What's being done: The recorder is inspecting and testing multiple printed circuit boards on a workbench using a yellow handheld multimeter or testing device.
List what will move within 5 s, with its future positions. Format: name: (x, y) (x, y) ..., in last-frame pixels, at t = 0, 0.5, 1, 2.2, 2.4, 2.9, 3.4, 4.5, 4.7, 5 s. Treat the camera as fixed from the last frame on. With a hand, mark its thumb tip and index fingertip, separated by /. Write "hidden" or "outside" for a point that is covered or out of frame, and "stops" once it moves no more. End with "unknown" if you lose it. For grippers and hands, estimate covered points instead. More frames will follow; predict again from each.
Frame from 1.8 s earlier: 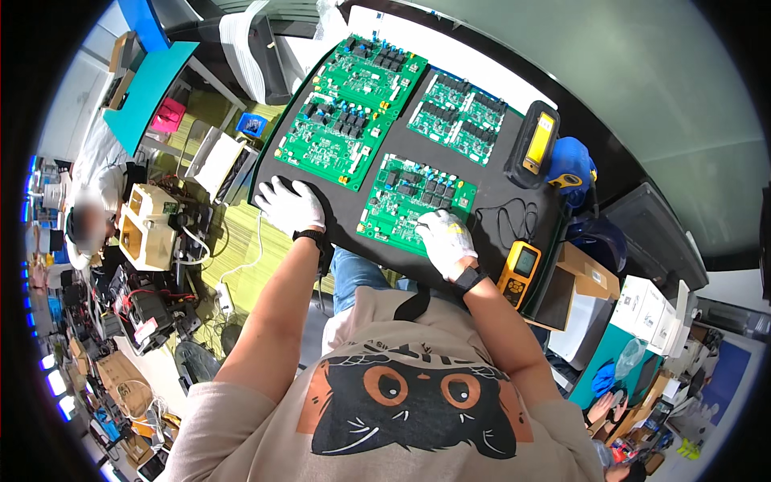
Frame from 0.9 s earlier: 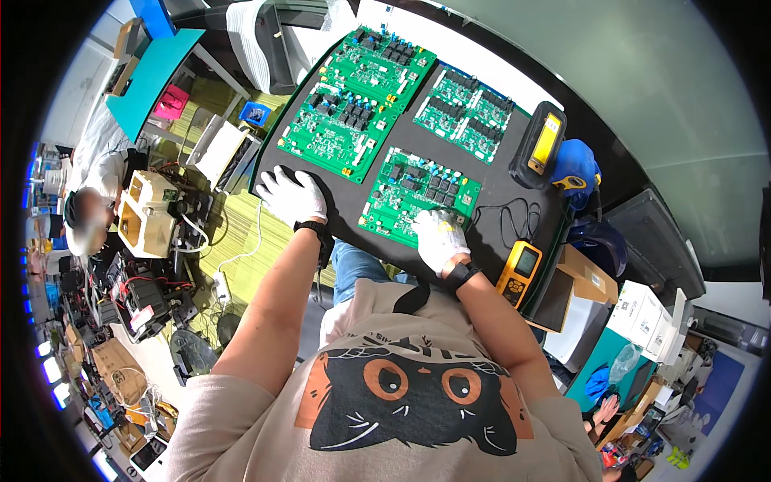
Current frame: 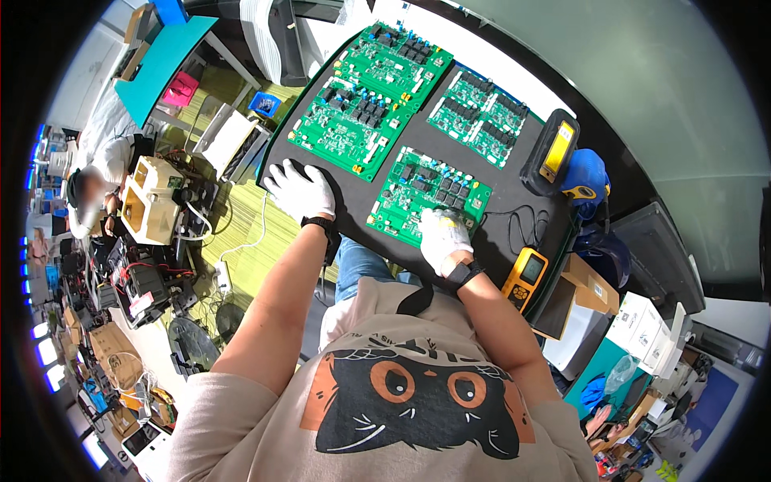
left hand: (306, 169)/(284, 161) (306, 169)/(284, 162) (357, 205)/(350, 187) (382, 232)/(381, 204) (381, 231)/(381, 204) (380, 231)/(381, 205) stops

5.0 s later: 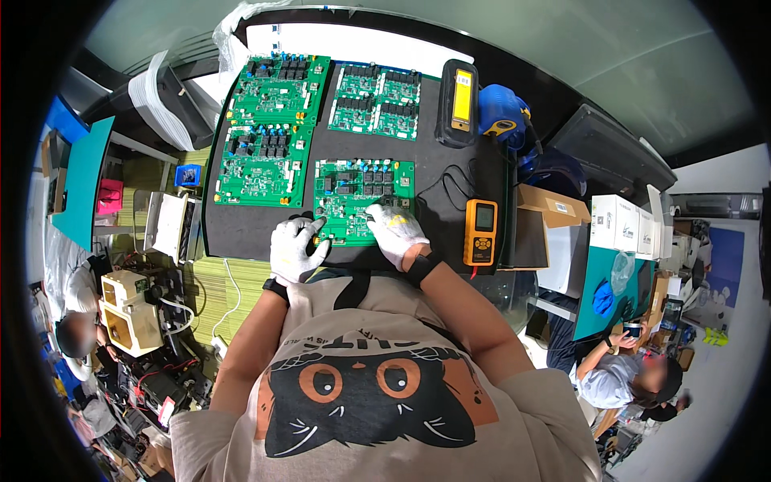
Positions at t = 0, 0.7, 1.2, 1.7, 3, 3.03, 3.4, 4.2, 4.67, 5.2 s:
thin test probe with black cable: (370, 217) (382, 211) (392, 217) (389, 224) (367, 232) (367, 232) (372, 234) (371, 237) stops
left hand: (325, 243)/(321, 222) (325, 241)/(321, 222) (325, 240)/(323, 221) (323, 239)/(322, 222) (318, 236)/(323, 220) (318, 237)/(323, 220) (326, 224)/(312, 224) (324, 231)/(319, 237) stops
right hand: (369, 222)/(372, 216) (379, 218)/(383, 210) (389, 223)/(393, 215) (388, 229)/(393, 226) (368, 235)/(372, 232) (368, 235)/(372, 232) (371, 238)/(378, 235) (366, 238)/(376, 241) stops

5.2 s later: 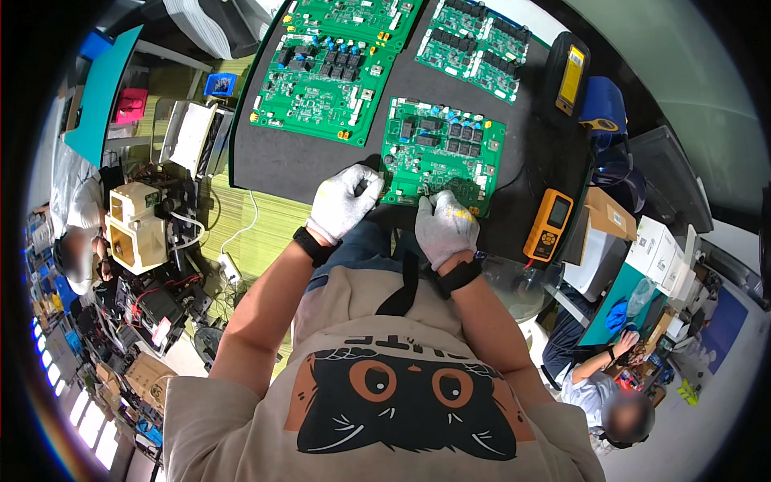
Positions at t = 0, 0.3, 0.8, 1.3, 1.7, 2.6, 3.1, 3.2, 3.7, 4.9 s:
thin test probe with black cable: (430, 200) (429, 199) (429, 198) (441, 182) (443, 181) (436, 181) (422, 181) (415, 179) (409, 181) (394, 187)
left hand: (378, 184)/(373, 184) (380, 185)/(374, 183) (380, 185)/(374, 184) (380, 185)/(373, 185) (381, 185)/(375, 186) (379, 175)/(380, 180) (341, 164)/(347, 186) (341, 165)/(348, 186) (343, 168)/(349, 187) (345, 175)/(350, 193)
right hand: (423, 200)/(434, 204) (422, 201)/(434, 203) (422, 197)/(435, 203) (438, 186)/(445, 183) (442, 187)/(446, 183) (428, 185)/(435, 177) (418, 188)/(425, 184) (415, 186)/(422, 182) (404, 184)/(415, 183) (389, 189)/(402, 195)

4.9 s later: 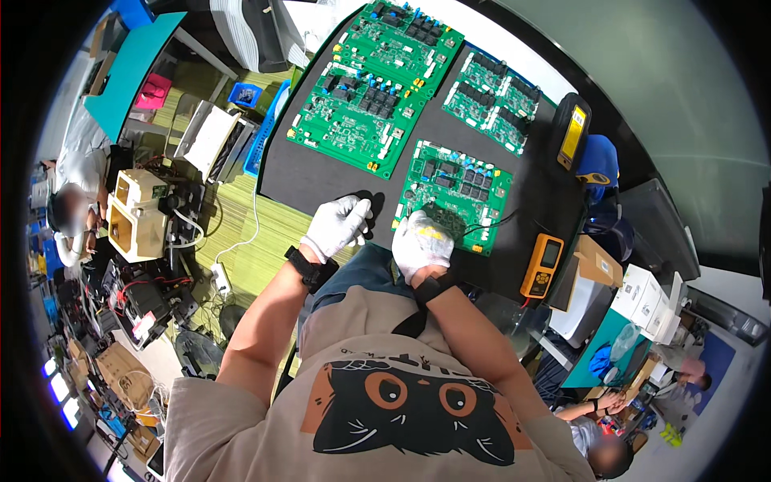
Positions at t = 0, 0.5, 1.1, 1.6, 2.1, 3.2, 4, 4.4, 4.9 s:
thin test probe with black cable: (407, 221) (406, 219) (402, 219) (401, 218) (404, 216) (510, 230) (502, 227) (492, 233) (477, 233)
left hand: (366, 203)/(367, 220) (366, 204)/(367, 220) (366, 204)/(368, 218) (364, 204)/(366, 217) (366, 203)/(365, 217) (366, 190)/(366, 209) (367, 188)/(364, 208) (366, 189)/(364, 208) (349, 182)/(355, 196)
right hand: (403, 221)/(413, 228) (400, 222)/(413, 227) (395, 223)/(408, 224) (396, 221)/(407, 224) (399, 218)/(409, 222) (507, 229)/(511, 228) (500, 230)/(503, 226) (489, 234)/(493, 231) (476, 240)/(478, 236)

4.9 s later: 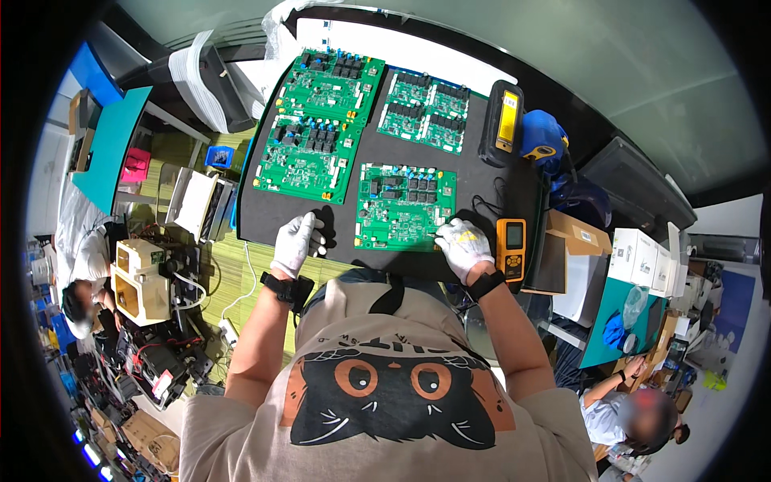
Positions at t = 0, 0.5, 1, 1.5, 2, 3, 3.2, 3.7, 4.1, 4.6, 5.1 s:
thin test probe with black cable: (440, 235) (417, 244) (398, 243) (377, 238) (379, 235) (385, 217) (385, 215) stops
left hand: (312, 215)/(321, 226) (312, 212)/(321, 224) (337, 226)/(338, 240) (336, 209)/(332, 221) (361, 225)/(353, 230) (360, 205)/(360, 202) stops
right hand: (439, 241)/(442, 238) (417, 251)/(421, 247) (397, 247)/(402, 243) (378, 243)/(381, 238) (378, 240)/(383, 235) (382, 221)/(388, 216) stops

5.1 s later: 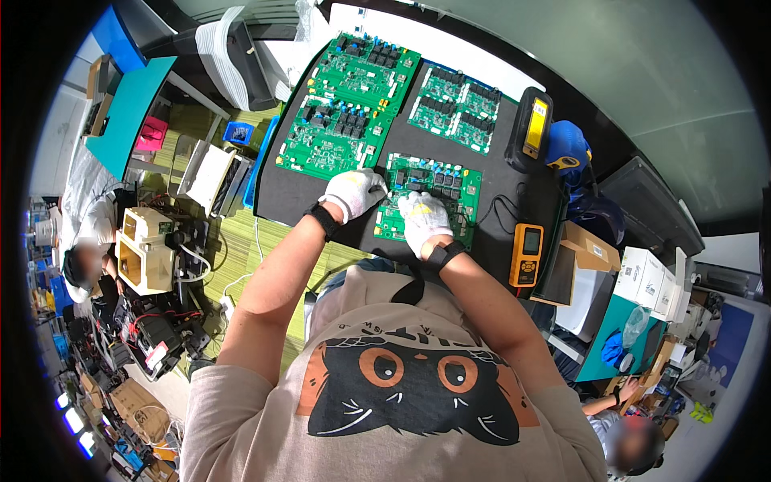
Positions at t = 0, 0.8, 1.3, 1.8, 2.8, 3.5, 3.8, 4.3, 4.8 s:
thin test probe with black cable: (402, 202) (428, 204) (431, 207) (427, 214) (435, 213) (531, 194) (494, 217) (480, 224) (479, 211)
left hand: (382, 195)/(381, 189) (383, 194)/(381, 190) (382, 194)/(380, 190) (384, 190)/(388, 168) stops
right hand: (406, 212)/(405, 209) (425, 209)/(431, 202) (427, 210)/(433, 206) (425, 219)/(427, 212) (433, 219)/(436, 213) (524, 202)/(528, 190) (488, 219)/(491, 212) (475, 225)/(479, 220) (477, 214)/(480, 211)

